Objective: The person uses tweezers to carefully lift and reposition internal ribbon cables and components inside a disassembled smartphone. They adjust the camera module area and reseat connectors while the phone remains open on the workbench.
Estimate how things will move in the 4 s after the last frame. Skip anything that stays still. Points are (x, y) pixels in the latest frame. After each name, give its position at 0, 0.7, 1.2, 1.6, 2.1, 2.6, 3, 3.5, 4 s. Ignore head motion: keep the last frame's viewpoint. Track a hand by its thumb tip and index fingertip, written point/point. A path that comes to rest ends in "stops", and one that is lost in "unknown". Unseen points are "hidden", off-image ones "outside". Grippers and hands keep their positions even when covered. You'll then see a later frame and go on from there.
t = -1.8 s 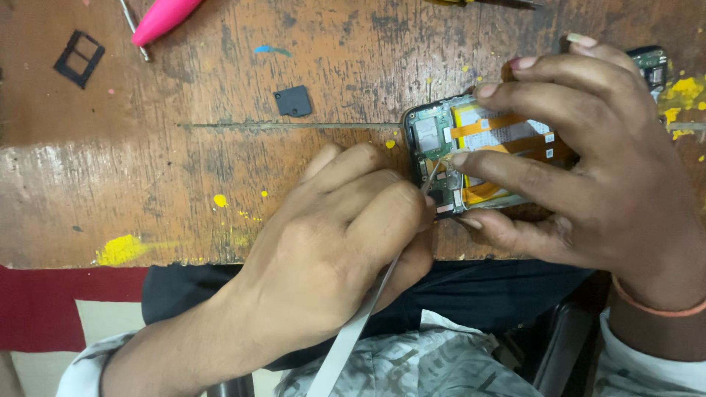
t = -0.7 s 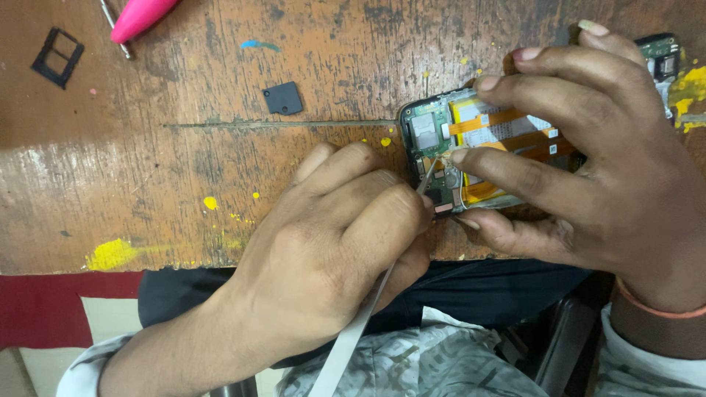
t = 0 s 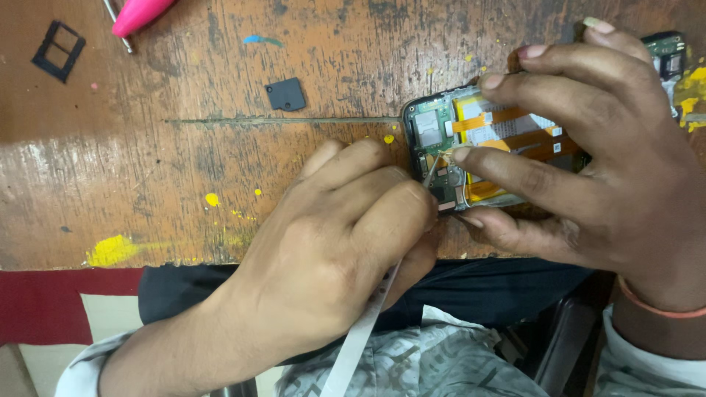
silver metal tweezers: (378, 296) (377, 305) (382, 300) (385, 308) (380, 307) (382, 315) (380, 306) stops
right hand: (468, 225)/(470, 165) (465, 224)/(456, 164) (464, 231)/(459, 165) (463, 231)/(454, 160) (462, 234)/(456, 168) (467, 226)/(464, 160) (474, 223)/(468, 163) stops

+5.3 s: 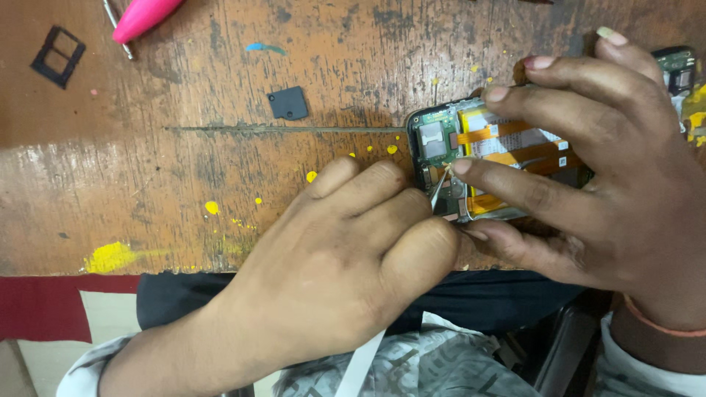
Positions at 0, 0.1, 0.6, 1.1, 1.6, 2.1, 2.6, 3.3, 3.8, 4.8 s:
silver metal tweezers: (381, 329) (379, 326) (376, 321) (377, 318) (383, 325) (387, 335) (379, 325) (363, 319) (368, 311) (358, 275)
left hand: (443, 271)/(416, 259) (437, 276)/(413, 257) (433, 269)/(415, 246) (434, 264)/(421, 238) (444, 261)/(423, 240) (450, 259)/(423, 251) (439, 260)/(412, 246) (429, 268)/(413, 239) (411, 274)/(395, 250) (413, 226)/(402, 202)
right hand: (475, 241)/(467, 172) (473, 237)/(469, 173) (470, 235)/(468, 169) (472, 236)/(467, 174) (472, 235)/(469, 170) (470, 239)/(463, 174) (471, 236)/(467, 173) (471, 228)/(472, 165) (469, 228)/(472, 162) (461, 237)/(464, 159)

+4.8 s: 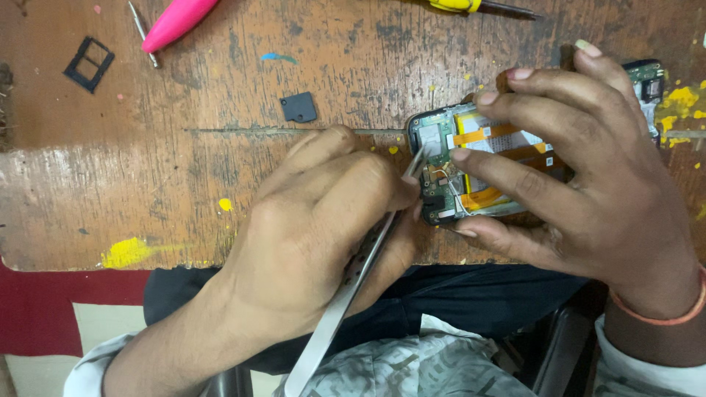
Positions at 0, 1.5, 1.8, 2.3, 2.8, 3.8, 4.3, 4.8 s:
silver metal tweezers: (362, 267) (376, 239) (381, 236) (382, 237) (380, 236) (378, 234) (377, 241) (394, 231)
left hand: (413, 223)/(403, 198) (393, 232)/(423, 205) (396, 232)/(424, 205) (393, 226)/(426, 205) (396, 232)/(419, 210) (391, 229)/(421, 207) (395, 228)/(433, 197) (412, 212)/(432, 188)
right hand: (458, 239)/(460, 165) (502, 207)/(475, 189) (509, 208)/(477, 191) (528, 196)/(476, 190) (512, 195)/(469, 196) (525, 203)/(479, 198) (493, 237)/(480, 206) (505, 238)/(498, 212)

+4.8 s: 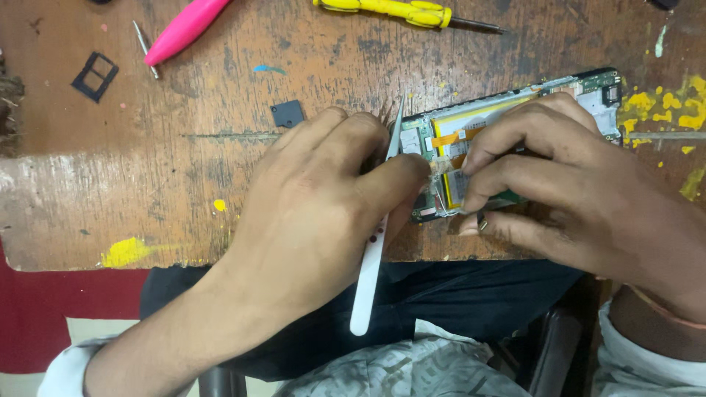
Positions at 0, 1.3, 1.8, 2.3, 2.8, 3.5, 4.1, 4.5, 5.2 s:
silver metal tweezers: (379, 223) (370, 221) (363, 220) (379, 213) (361, 218) (345, 273) stops
left hand: (396, 205)/(412, 181) (393, 197)/(414, 155) (396, 191)/(401, 162) (405, 191)/(396, 169) (401, 178)/(391, 156) (384, 232)/(367, 221) (386, 234)/(367, 224) (389, 249)/(362, 231) (393, 243)/(368, 229)
right hand: (487, 232)/(480, 207) (438, 251)/(447, 201) (438, 263)/(445, 199) (459, 229)/(453, 189) (463, 205)/(438, 174) (466, 209)/(437, 179) (463, 207)/(434, 178) (461, 206)/(434, 177) (462, 200)/(432, 179)

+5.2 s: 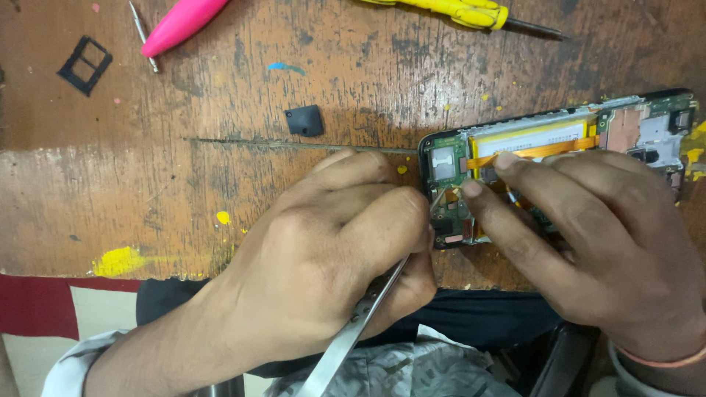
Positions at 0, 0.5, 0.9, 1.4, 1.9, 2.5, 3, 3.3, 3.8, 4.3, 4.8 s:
left hand: (427, 266)/(405, 255) (427, 292)/(398, 259) (426, 289)/(402, 259) (427, 275)/(407, 252) (429, 287)/(406, 258) (428, 284)/(403, 258) (423, 285)/(401, 262) (424, 282)/(403, 259) (425, 279)/(398, 258) (427, 277)/(404, 257) (422, 286)/(405, 260)

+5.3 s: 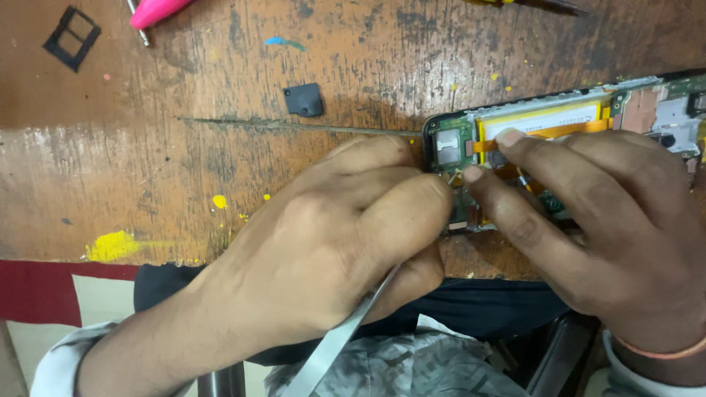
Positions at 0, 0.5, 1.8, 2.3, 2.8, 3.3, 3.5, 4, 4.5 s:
silver metal tweezers: (373, 296) (376, 297) (381, 299) (373, 304) (372, 309) (376, 303) (371, 304) (372, 308) (334, 287)
left hand: (440, 276)/(416, 244) (439, 277)/(414, 243) (439, 272)/(424, 235) (435, 275)/(423, 239) (432, 286)/(422, 243) (432, 276)/(420, 241) (432, 277)/(420, 242) (438, 278)/(420, 237) (412, 235)/(388, 243)

